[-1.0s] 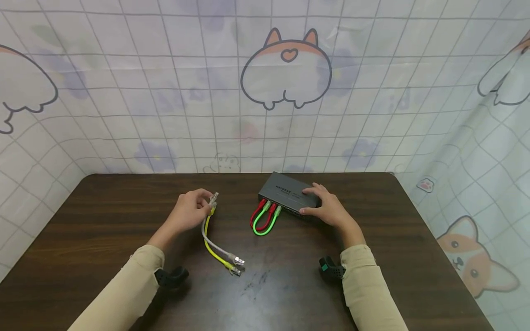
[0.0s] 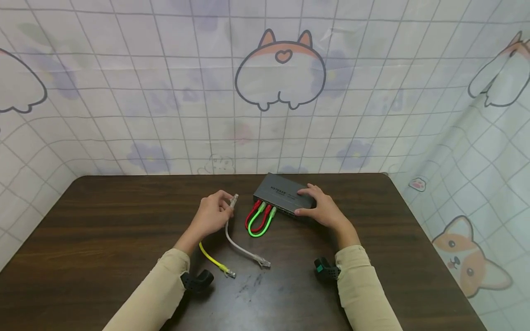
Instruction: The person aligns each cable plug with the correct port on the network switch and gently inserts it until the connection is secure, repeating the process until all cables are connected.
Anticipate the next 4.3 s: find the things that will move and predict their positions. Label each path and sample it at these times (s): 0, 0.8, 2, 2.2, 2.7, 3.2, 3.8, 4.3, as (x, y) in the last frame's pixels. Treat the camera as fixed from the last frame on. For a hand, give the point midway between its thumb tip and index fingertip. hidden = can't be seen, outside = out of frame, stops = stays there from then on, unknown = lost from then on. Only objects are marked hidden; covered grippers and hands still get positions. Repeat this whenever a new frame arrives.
gray ethernet cable: (230, 241) (252, 250) (267, 254) (268, 256) (269, 257) (270, 260) stops
left hand: (234, 202) (255, 208) (271, 212) (273, 212) (274, 212) (275, 216) (279, 217) (281, 217)

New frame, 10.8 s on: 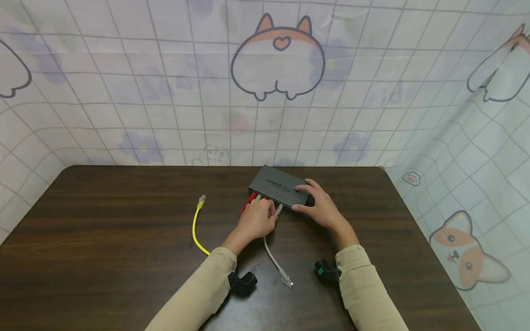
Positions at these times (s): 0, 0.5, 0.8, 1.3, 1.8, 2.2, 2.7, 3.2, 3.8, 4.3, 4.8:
gray ethernet cable: (267, 250) (268, 250) (269, 251) (269, 251) (275, 260) (267, 230) (272, 220) (285, 237) (288, 228) (285, 223) (279, 218)
left hand: (274, 215) (274, 221) (278, 230) (278, 260) (284, 272) (287, 268) (290, 248) (287, 234) (287, 227) (286, 219) (284, 212)

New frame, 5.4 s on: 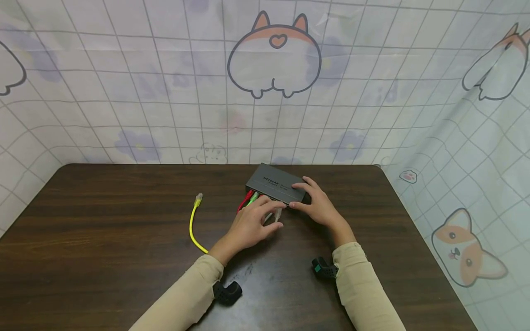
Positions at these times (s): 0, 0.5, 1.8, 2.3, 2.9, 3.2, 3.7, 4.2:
gray ethernet cable: (274, 219) (272, 217) (277, 213) (280, 213) (284, 217) stops

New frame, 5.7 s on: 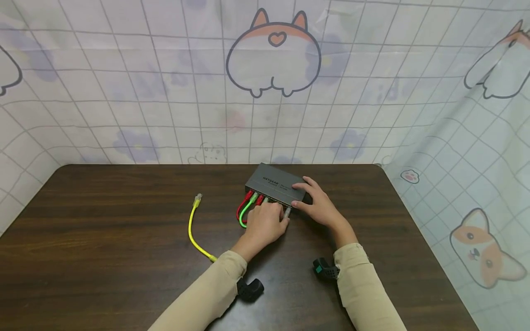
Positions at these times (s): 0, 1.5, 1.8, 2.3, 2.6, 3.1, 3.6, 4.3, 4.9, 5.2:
gray ethernet cable: (287, 214) (286, 215) (275, 235) (270, 238) stops
left hand: (282, 219) (282, 217) (279, 215) (269, 212) (259, 210) (243, 208) (226, 201) (208, 195) (200, 195) (198, 197)

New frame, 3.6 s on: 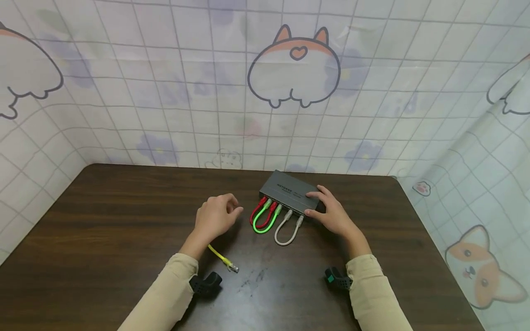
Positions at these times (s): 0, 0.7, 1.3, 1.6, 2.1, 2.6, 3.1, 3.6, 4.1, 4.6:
yellow ethernet cable: (211, 248) (211, 248) (211, 248) (209, 242) (209, 242) (210, 242) (213, 241) (221, 240) (222, 241) (234, 246)
left hand: (241, 206) (224, 199) (216, 199) (214, 201) (215, 202) (217, 202) (218, 202) (219, 200) (224, 201) (237, 204)

